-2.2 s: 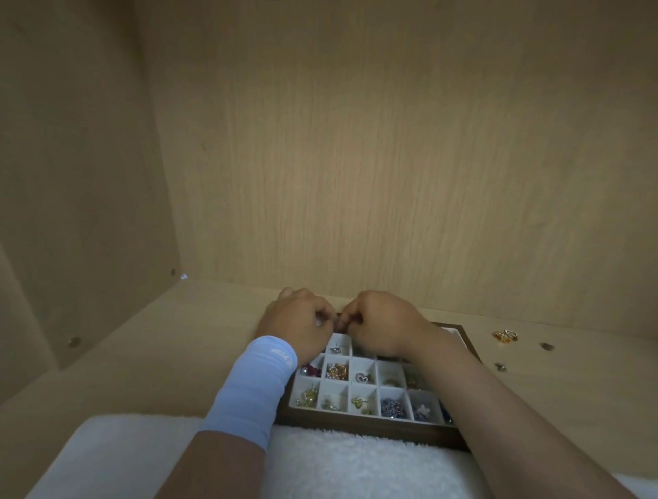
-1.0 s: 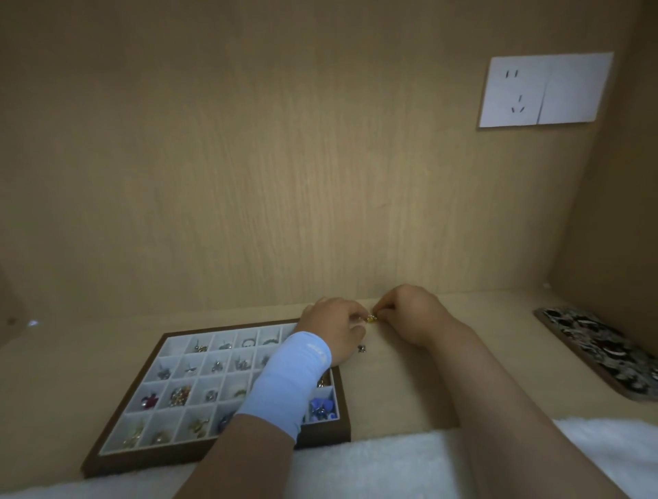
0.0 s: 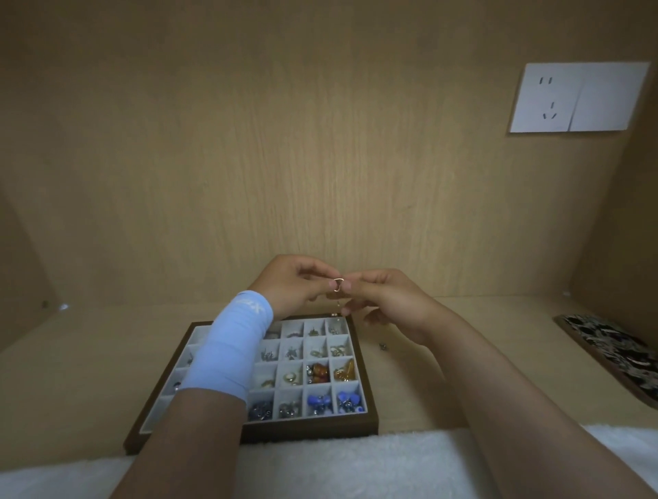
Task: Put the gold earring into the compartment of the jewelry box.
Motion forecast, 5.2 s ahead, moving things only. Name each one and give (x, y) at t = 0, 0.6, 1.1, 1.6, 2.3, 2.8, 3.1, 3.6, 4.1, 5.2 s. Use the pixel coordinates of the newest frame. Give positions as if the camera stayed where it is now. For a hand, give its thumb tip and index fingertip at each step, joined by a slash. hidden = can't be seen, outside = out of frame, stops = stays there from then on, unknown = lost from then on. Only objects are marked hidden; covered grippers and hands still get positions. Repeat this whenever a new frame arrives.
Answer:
gold dangling hook earring: (338, 289) (251, 311) (208, 315) hidden hidden (225, 338) stops
small dull gold earring: (429, 320) (429, 320) (429, 320) (429, 320) (430, 318) (430, 316) (411, 313) (376, 309) (324, 293) hidden
left hand: (336, 284)/(339, 278) (247, 308)/(247, 305) (209, 308)/(208, 308) (220, 318)/(222, 318) (270, 322)/(273, 319) (384, 324)/(392, 329) (387, 324)/(388, 334) (372, 305)/(376, 303) (315, 288)/(316, 287) (296, 319)/(316, 323)
right hand: (340, 285)/(332, 286) (275, 326)/(269, 320) (215, 318)/(220, 326) (239, 320)/(229, 330) (338, 300)/(324, 307) (435, 319)/(429, 327) (425, 316)/(416, 318) (375, 309)/(376, 314) (324, 291)/(327, 295) (318, 311)/(323, 314)

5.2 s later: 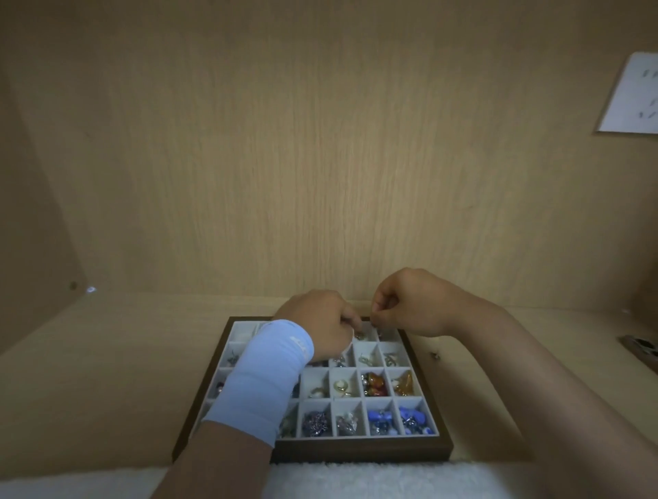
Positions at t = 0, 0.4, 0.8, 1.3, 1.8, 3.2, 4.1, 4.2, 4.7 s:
bright yellow gold earring: (434, 326) (434, 326) (434, 326) (397, 308) (352, 287) hidden hidden hidden (257, 329)
left hand: (345, 322)/(364, 327) (332, 312)/(352, 312) (371, 310)/(383, 308) (374, 303)/(387, 300) (350, 288)/(352, 284) (246, 333)/(235, 320) (321, 307)/(330, 307) (351, 316)/(363, 317) (404, 330)/(415, 328)
right hand: (370, 315)/(375, 319) (360, 330)/(362, 337) (434, 298)/(423, 293) (423, 312)/(410, 311) (351, 300)/(354, 283) (239, 329)/(239, 326) (375, 304)/(369, 306) (405, 315)/(396, 316) (430, 357)/(420, 347)

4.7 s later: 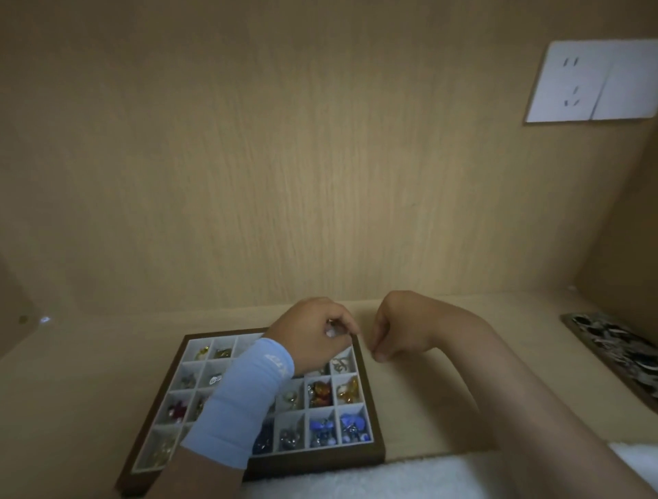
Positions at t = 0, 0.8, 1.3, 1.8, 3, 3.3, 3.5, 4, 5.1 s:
tiny metallic stud earring: (374, 356) (251, 303) (246, 327) (241, 350) stops
left hand: (351, 336)/(360, 333) (254, 314)/(252, 301) (256, 346)/(257, 329) (247, 331)/(249, 326) (266, 350)/(278, 347) (234, 376)/(245, 386) (223, 393)/(241, 405) (165, 357)/(187, 358) (183, 364)/(190, 340)
right hand: (378, 358)/(370, 349) (250, 302)/(252, 304) (259, 319)/(266, 324) (250, 326)/(257, 329) (305, 326)/(306, 334) (250, 343)/(251, 353) (239, 355)/(239, 364) (186, 342)/(187, 351) (241, 336)/(238, 342)

